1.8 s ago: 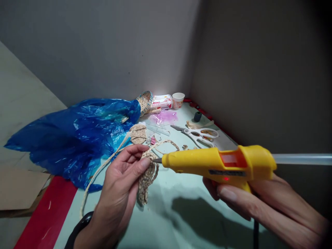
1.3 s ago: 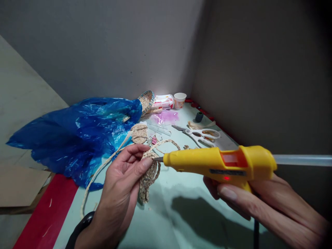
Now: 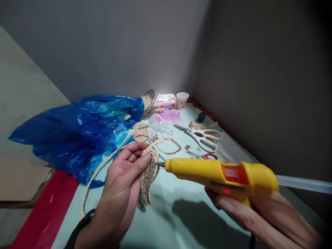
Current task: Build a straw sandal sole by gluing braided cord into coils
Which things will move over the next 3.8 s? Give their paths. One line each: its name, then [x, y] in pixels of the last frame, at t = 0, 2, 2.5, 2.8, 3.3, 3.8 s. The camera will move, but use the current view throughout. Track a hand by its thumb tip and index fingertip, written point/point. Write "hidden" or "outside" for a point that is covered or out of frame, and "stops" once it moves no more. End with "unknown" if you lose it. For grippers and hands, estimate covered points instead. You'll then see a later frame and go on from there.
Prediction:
yellow hot glue gun: [229, 178] hidden hidden hidden [229, 148] [222, 160]
coiled braided straw sole: [149, 176] [149, 179] [149, 179] [149, 179] [148, 177] [153, 182]

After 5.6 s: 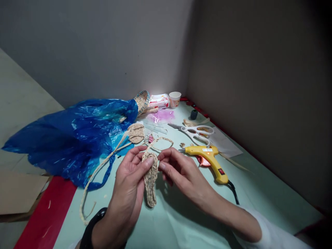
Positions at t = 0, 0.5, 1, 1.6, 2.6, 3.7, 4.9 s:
coiled braided straw sole: [150, 178] [150, 179] [155, 177] [155, 176] [153, 176] [143, 170] [147, 171]
left hand: [156, 156]/[146, 147] [158, 158]/[147, 151] [160, 162]/[152, 154] [161, 162]/[153, 156] [159, 160]/[154, 155] [141, 148]/[137, 145] [147, 148]/[142, 145]
right hand: [159, 163]/[159, 166] [157, 170]/[161, 173] [164, 163]/[162, 160] [178, 151]/[175, 143] [174, 163]/[165, 163] [148, 153]/[144, 151] [150, 158]/[145, 155]

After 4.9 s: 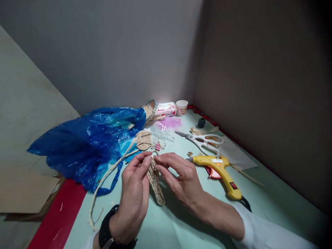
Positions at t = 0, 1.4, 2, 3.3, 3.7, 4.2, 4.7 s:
coiled braided straw sole: [155, 180] [165, 173] [166, 172] [159, 169] [156, 170] [157, 171] [162, 166]
left hand: [155, 156]/[150, 153] [163, 160]/[160, 168] [166, 161]/[167, 164] [163, 162]/[162, 153] [162, 162]/[162, 158] [160, 165]/[158, 155] [155, 161]/[157, 157]
right hand: [158, 167]/[153, 164] [164, 157]/[160, 151] [165, 157]/[161, 151] [175, 151]/[165, 138] [173, 144]/[170, 150] [166, 158]/[163, 163] [164, 160]/[161, 164]

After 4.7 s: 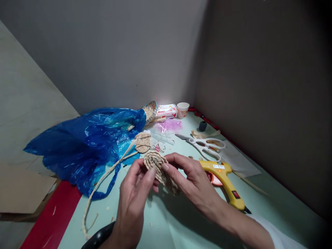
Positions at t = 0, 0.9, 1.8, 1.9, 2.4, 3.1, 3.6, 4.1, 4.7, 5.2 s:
coiled braided straw sole: [161, 172] [164, 185] [164, 184] [165, 185] [165, 185] [163, 185] [166, 187] [163, 185] [161, 179] [161, 177]
left hand: [154, 167]/[156, 162] [153, 162]/[152, 163] [151, 161]/[152, 167] [153, 162]/[153, 167] [162, 168]/[161, 172] [161, 167]/[161, 175] [156, 165]/[156, 170] [161, 167]/[160, 176] [149, 158]/[149, 164] [147, 157]/[146, 158]
right hand: [163, 166]/[160, 170] [162, 169]/[159, 179] [180, 154]/[190, 176] [177, 158]/[182, 176] [162, 173]/[160, 174] [165, 173]/[160, 169] [176, 169]/[167, 166] [163, 181]/[166, 180] [206, 169]/[217, 190] [179, 182]/[181, 192]

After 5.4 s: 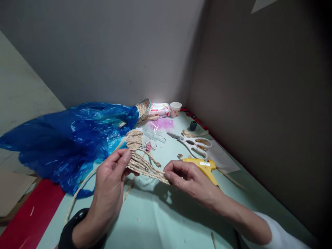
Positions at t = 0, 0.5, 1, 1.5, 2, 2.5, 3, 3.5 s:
coiled braided straw sole: [147, 168] [142, 163] [141, 164] [139, 164] [145, 157] [146, 157] [150, 159] [151, 159]
left hand: [135, 150]/[134, 153] [159, 169]/[156, 168] [159, 170]/[156, 173] [152, 163]/[151, 168] [161, 170]/[160, 167] [162, 171]/[161, 174] [161, 173]/[162, 170] [151, 161]/[153, 167]
right hand: [164, 173]/[169, 183] [162, 169]/[161, 178] [163, 169]/[165, 175] [160, 177]/[160, 177] [159, 170]/[163, 171] [164, 172]/[166, 174] [158, 174]/[161, 174] [160, 171]/[163, 172]

